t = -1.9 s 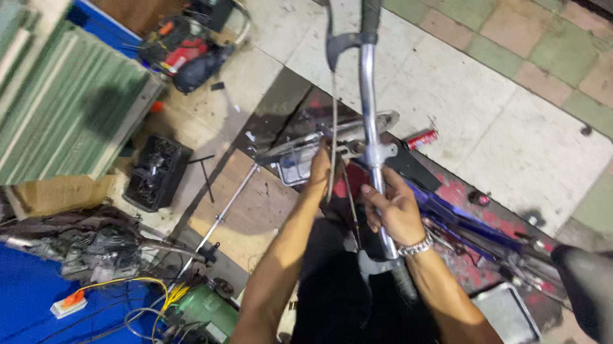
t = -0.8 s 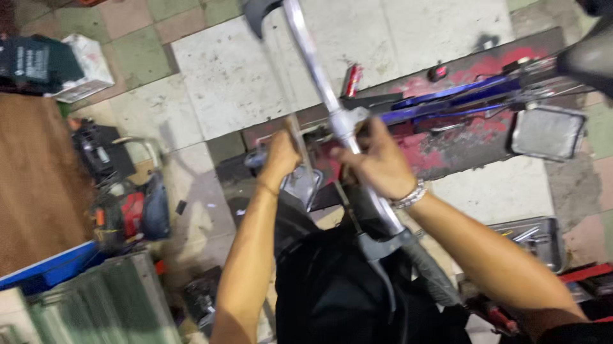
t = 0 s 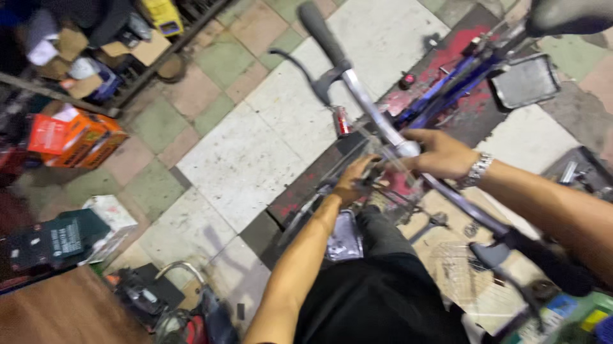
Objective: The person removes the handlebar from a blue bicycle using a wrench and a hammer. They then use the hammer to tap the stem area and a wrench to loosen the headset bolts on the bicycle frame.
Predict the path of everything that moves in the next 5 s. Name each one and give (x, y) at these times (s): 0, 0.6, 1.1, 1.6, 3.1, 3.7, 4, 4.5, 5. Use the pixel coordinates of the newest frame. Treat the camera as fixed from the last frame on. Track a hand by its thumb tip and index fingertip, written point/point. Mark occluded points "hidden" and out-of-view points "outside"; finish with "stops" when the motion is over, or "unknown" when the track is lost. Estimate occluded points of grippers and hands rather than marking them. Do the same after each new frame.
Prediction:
chrome handlebar with black grips: (406, 150) (384, 163) (376, 166) (373, 168) (370, 161) (385, 158) (385, 153) (382, 154) (377, 195)
left hand: (384, 184)/(379, 158) (362, 197)/(366, 179) (360, 194)/(365, 179) (354, 191)/(358, 177) (379, 183)/(375, 178) (374, 179)/(367, 175) (377, 176)/(369, 173) (378, 171)/(367, 169) (311, 183)/(314, 173)
right hand: (390, 169)/(391, 147) (372, 186)/(372, 165) (370, 196)/(366, 169) (367, 193)/(361, 172) (364, 180)/(368, 164) (405, 187)/(408, 161) (409, 182)/(403, 165) (401, 182)/(398, 172) outside

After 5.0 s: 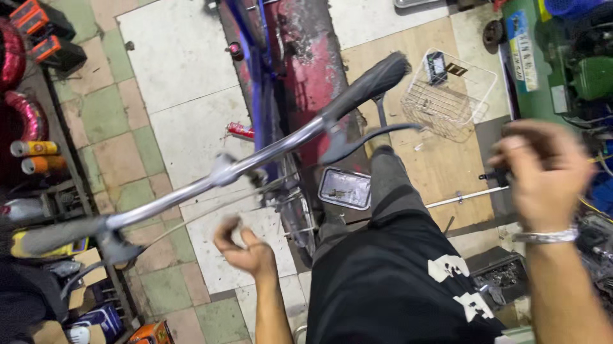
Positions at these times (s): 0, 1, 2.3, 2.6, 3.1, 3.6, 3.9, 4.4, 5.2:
chrome handlebar with black grips: (224, 174) (224, 174) (224, 174) (224, 174) (267, 199) (269, 201) stops
L-shaped metal hex key: hidden (358, 119) (330, 84) (253, 126) (258, 165) (263, 202) (250, 170) (261, 202) (249, 185)
left hand: (245, 227)/(236, 221) (367, 130)/(362, 135) (362, 219)/(347, 217) (265, 282)/(255, 284) (276, 191)/(254, 176) (268, 186)/(250, 182) (269, 185)/(249, 180) (267, 188)/(260, 195) (263, 178)/(247, 172)
right hand: (509, 133)/(507, 127) (397, 159)/(395, 161) (344, 20)/(336, 22) (244, 130)/(223, 130) (269, 168)/(252, 196) (268, 191)/(256, 193) (244, 148)/(231, 172) (253, 207)/(260, 198) (231, 191)/(219, 189)

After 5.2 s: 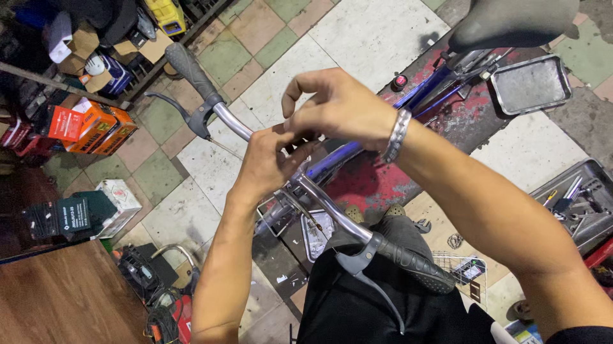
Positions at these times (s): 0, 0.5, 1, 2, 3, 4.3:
chrome handlebar with black grips: (291, 170) (293, 174) (292, 172) (277, 167) hidden (275, 156)
L-shaped metal hex key: (305, 136) (323, 122) (311, 121) (437, 183) hidden (336, 220)
left hand: (315, 146)/(315, 130) (316, 151)/(312, 136) (310, 140)/(303, 130) (401, 206)/(399, 178) (403, 262)/(396, 256) (315, 187)/(305, 166)
right hand: (294, 121)/(290, 112) (318, 86)/(291, 84) (306, 126)/(298, 88) (443, 146)/(432, 148) (414, 266)/(410, 266) (303, 163)/(303, 146)

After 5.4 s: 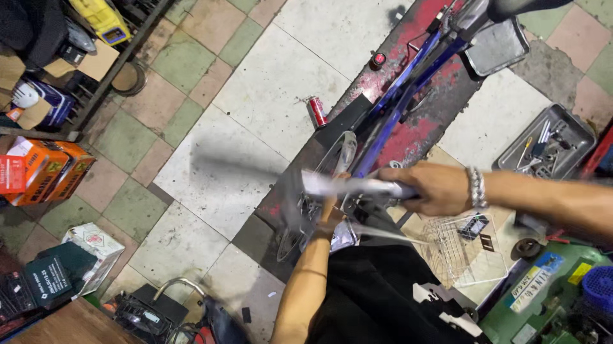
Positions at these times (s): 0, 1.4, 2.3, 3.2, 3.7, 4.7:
chrome handlebar with black grips: (393, 189) (404, 193) (414, 190) (379, 191) (373, 209) (372, 221)
left hand: (357, 197)/(351, 177) (377, 196)/(377, 192) (386, 195)/(374, 200) (400, 186)/(383, 199) (395, 191)/(384, 201) (387, 199)/(372, 209)
right hand: (400, 205)/(380, 186) (383, 211)/(360, 177) (381, 213)/(362, 181) (368, 206)/(370, 187) (350, 200)/(343, 191) (348, 205)/(345, 192)

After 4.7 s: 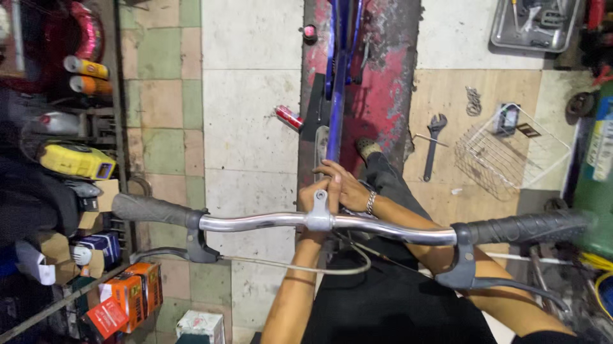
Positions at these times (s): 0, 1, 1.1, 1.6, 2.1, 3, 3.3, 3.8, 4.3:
chrome handlebar with black grips: (319, 220) (318, 224) (322, 229) (321, 223) (338, 176) (360, 156) (332, 164) (316, 166) (259, 134)
left hand: (338, 176)/(335, 191) (336, 183)/(332, 198) (343, 186)/(339, 199) (342, 183)/(342, 193) (326, 174)/(299, 160) (525, 165)/(520, 149) (463, 10)/(432, 13) (501, 177)/(473, 188) (399, 182)/(390, 183)
right hand: (329, 190)/(320, 179) (330, 192)/(322, 183) (330, 196)/(324, 189) (333, 191)/(323, 179) (379, 193)/(377, 170) (447, 193)/(441, 190) (446, 194)/(440, 193) (444, 179)/(438, 178) (449, 192)/(447, 191)

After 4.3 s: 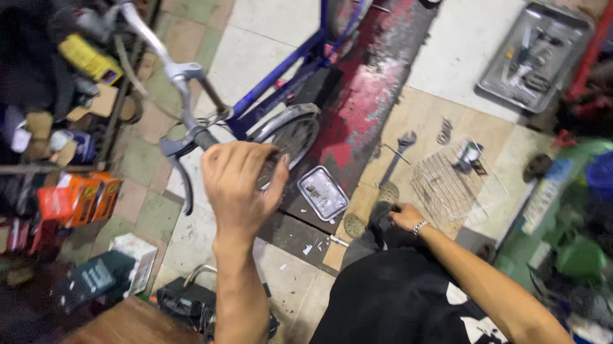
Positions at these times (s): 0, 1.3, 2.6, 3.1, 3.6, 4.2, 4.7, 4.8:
chrome handlebar with black grips: (177, 74) hidden (208, 150) (227, 171) (230, 169) (234, 168) (248, 162) (249, 159)
black adjustable wrench: (396, 159) (388, 168) (372, 134) (305, 134) (303, 125) (303, 127) (331, 113) (335, 109)
left hand: (281, 155)/(270, 151) (390, 177)/(380, 172) (304, 162)/(295, 162) (248, 158)/(240, 161) (252, 155)/(244, 165) (259, 145)/(255, 157) (261, 139)/(264, 149) (262, 137)/(265, 148)
right hand: (386, 214)/(387, 213) (398, 197)/(393, 197) (379, 148)/(383, 148) (322, 143)/(321, 134) (318, 129)/(321, 120) (319, 130)/(323, 124) (338, 112)/(336, 107) (341, 109)/(333, 103)

